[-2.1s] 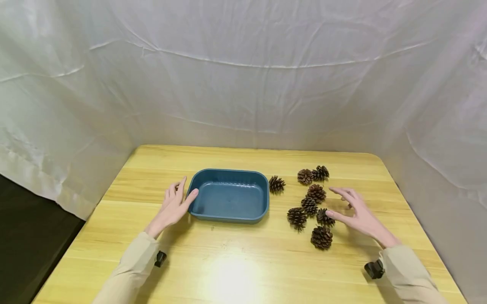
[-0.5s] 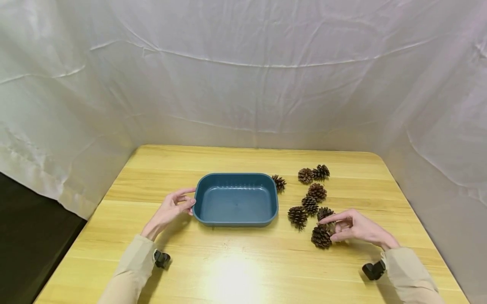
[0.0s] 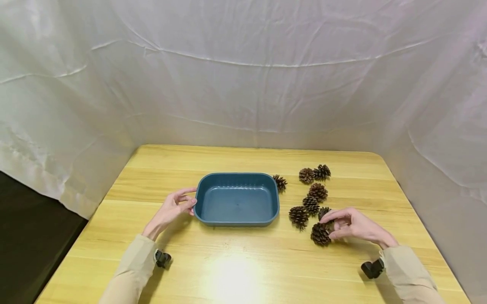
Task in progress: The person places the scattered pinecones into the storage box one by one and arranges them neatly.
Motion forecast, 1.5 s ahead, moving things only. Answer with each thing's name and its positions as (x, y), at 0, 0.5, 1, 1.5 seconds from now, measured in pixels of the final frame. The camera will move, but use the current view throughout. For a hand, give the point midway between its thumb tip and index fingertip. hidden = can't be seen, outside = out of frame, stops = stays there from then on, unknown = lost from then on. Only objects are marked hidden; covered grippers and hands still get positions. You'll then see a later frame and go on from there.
brown pinecone: (321, 235) (320, 223) (313, 204) (303, 189)
right hand: (327, 230) (325, 220) (318, 201) (308, 184)

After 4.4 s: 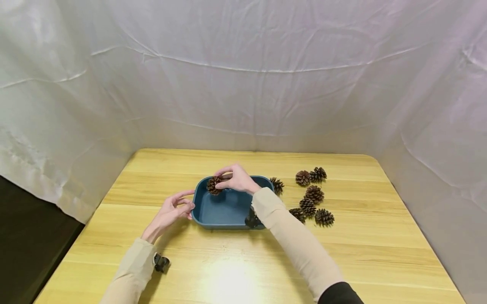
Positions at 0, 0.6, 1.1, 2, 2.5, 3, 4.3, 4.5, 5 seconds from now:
brown pinecone: (215, 186) (216, 192) (213, 194) stops
right hand: (216, 182) (216, 189) stops

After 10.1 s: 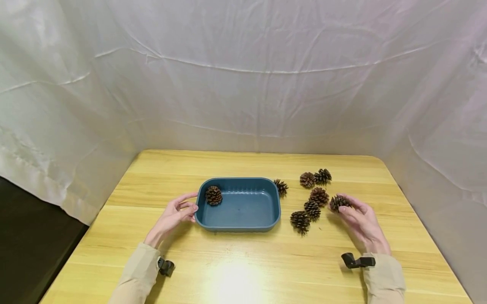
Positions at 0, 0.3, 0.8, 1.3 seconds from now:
brown pinecone: (339, 203) (337, 199) (329, 187) (314, 178)
right hand: (342, 203) (338, 197) (331, 187) (312, 177)

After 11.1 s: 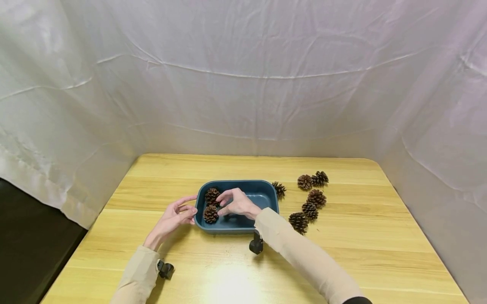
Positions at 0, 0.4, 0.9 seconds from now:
right hand: (218, 208) (223, 201) (244, 191)

